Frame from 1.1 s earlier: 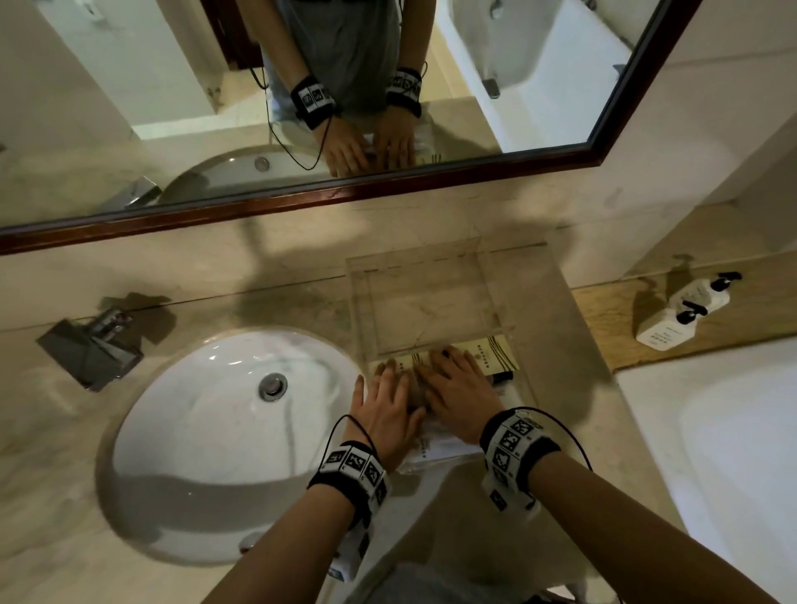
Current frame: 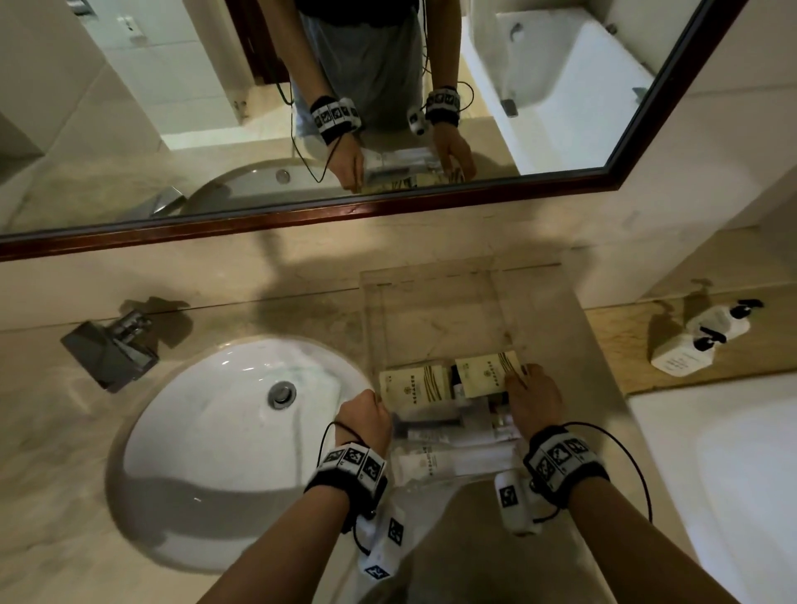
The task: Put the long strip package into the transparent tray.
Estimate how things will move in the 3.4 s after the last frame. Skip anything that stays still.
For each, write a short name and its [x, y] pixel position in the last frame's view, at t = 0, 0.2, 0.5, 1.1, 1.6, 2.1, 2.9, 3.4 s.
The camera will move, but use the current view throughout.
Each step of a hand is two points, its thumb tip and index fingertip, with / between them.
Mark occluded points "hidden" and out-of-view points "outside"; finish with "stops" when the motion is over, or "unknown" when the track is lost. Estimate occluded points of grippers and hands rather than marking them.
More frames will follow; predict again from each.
transparent tray of toiletry packages: [453, 420] [451, 415] [450, 406] [448, 390] [449, 379] [447, 368] [444, 355] [443, 346]
left hand: [376, 398]/[372, 408] [375, 393]/[372, 403] [380, 384]/[381, 397] [379, 374]/[383, 391] [388, 375]/[382, 388] [383, 390]/[384, 393] [409, 388]/[385, 403] [400, 382]/[390, 400]
right hand: [511, 377]/[516, 376] [508, 370]/[515, 370] [505, 366]/[511, 372] [500, 353]/[517, 368] [507, 353]/[518, 368] [509, 351]/[514, 380] [512, 374]/[512, 370] [501, 373]/[516, 361]

